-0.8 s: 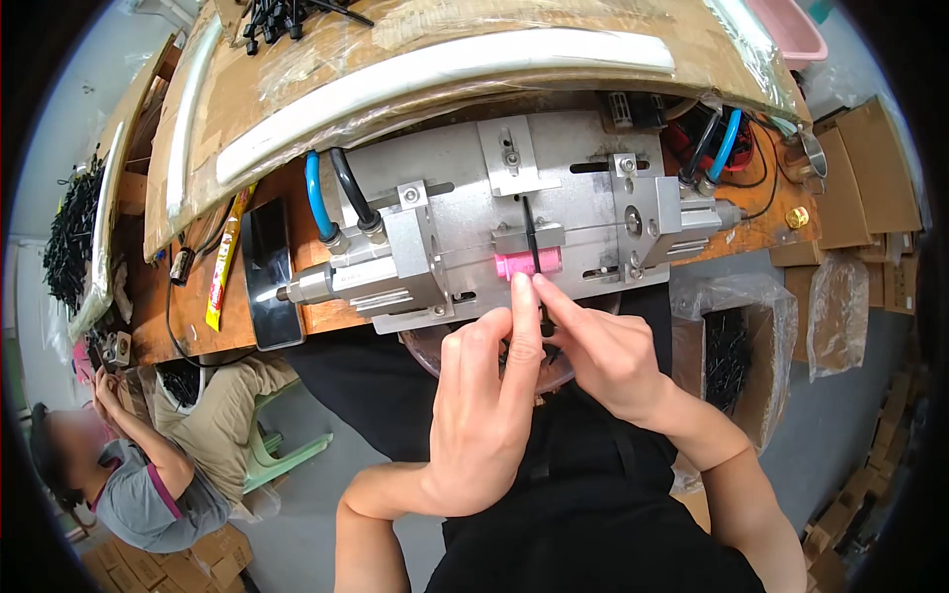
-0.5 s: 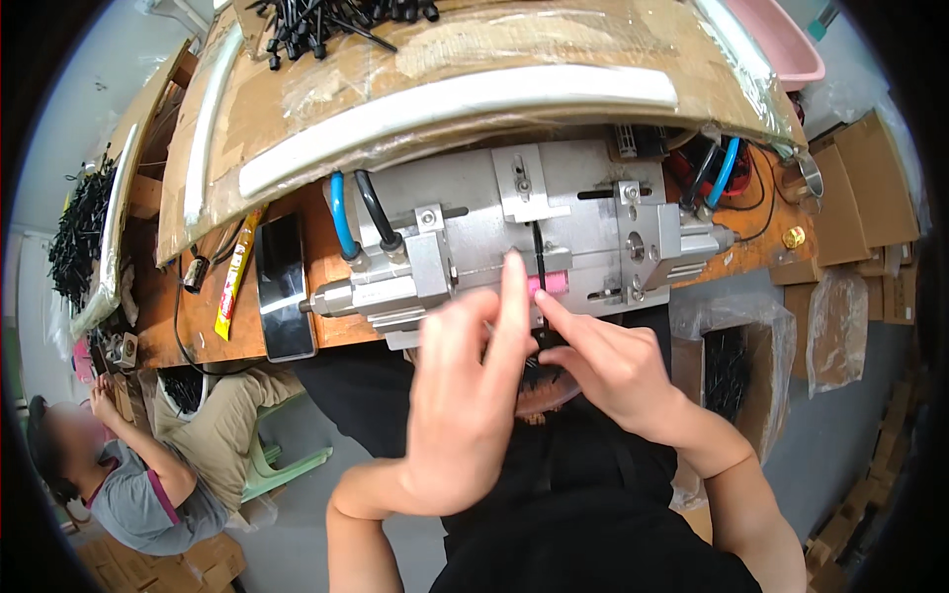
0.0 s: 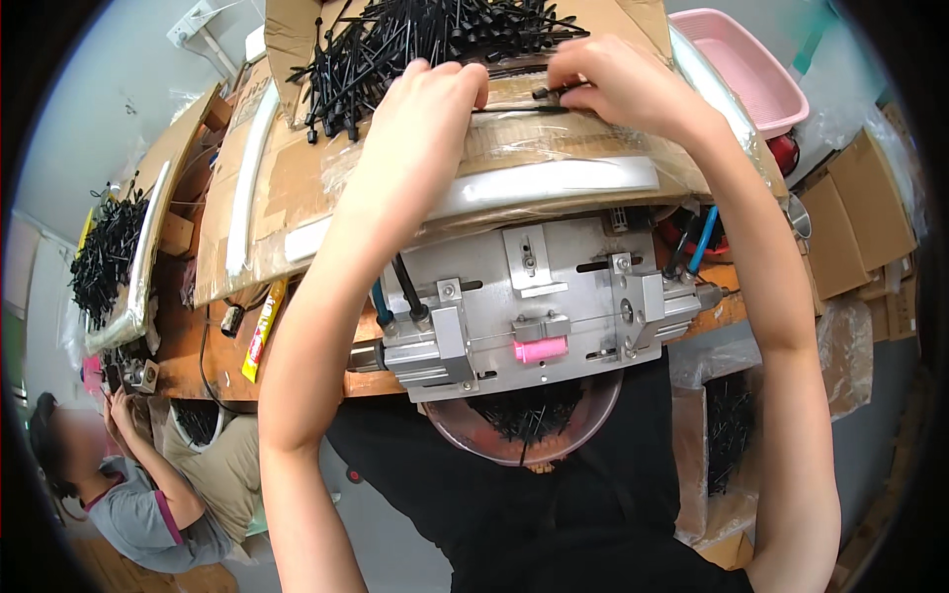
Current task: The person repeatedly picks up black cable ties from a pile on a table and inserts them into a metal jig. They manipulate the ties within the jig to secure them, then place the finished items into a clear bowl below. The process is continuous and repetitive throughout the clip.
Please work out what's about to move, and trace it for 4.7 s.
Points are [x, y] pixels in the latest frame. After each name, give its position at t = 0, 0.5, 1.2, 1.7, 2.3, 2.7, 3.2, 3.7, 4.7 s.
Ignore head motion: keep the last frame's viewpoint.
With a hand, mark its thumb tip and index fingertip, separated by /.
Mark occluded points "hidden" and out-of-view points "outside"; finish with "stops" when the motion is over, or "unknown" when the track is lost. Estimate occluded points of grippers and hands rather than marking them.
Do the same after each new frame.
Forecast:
black cable tie: [501, 110] [497, 249] [553, 340] hidden hidden hidden hidden hidden hidden
black cable tie: [566, 90] [643, 150] [643, 150] [643, 150] [580, 285] [546, 346] [547, 346] hidden hidden
black cable tie: hidden hidden [607, 338] [550, 338] hidden hidden hidden hidden hidden
black cable tie: hidden [461, 109] [461, 109] [480, 157] [544, 332] hidden hidden hidden hidden
black cable tie: hidden hidden hidden hidden hidden hidden [454, 185] [540, 331] hidden
left hand: [452, 107]/[465, 99] [484, 344]/[506, 264] [503, 271]/[520, 208] [468, 226]/[481, 185] [536, 405]/[551, 337] [433, 116]/[438, 102] [444, 273]/[458, 220] [535, 404]/[547, 339] [517, 443]/[519, 436]
right hand: [564, 96]/[560, 85] [619, 38]/outside [589, 398]/[603, 346] [560, 391]/[557, 332] [678, 185]/[674, 154] [541, 410]/[553, 361] [549, 175]/[531, 143] [554, 62]/[552, 53] [707, 313]/[704, 285]

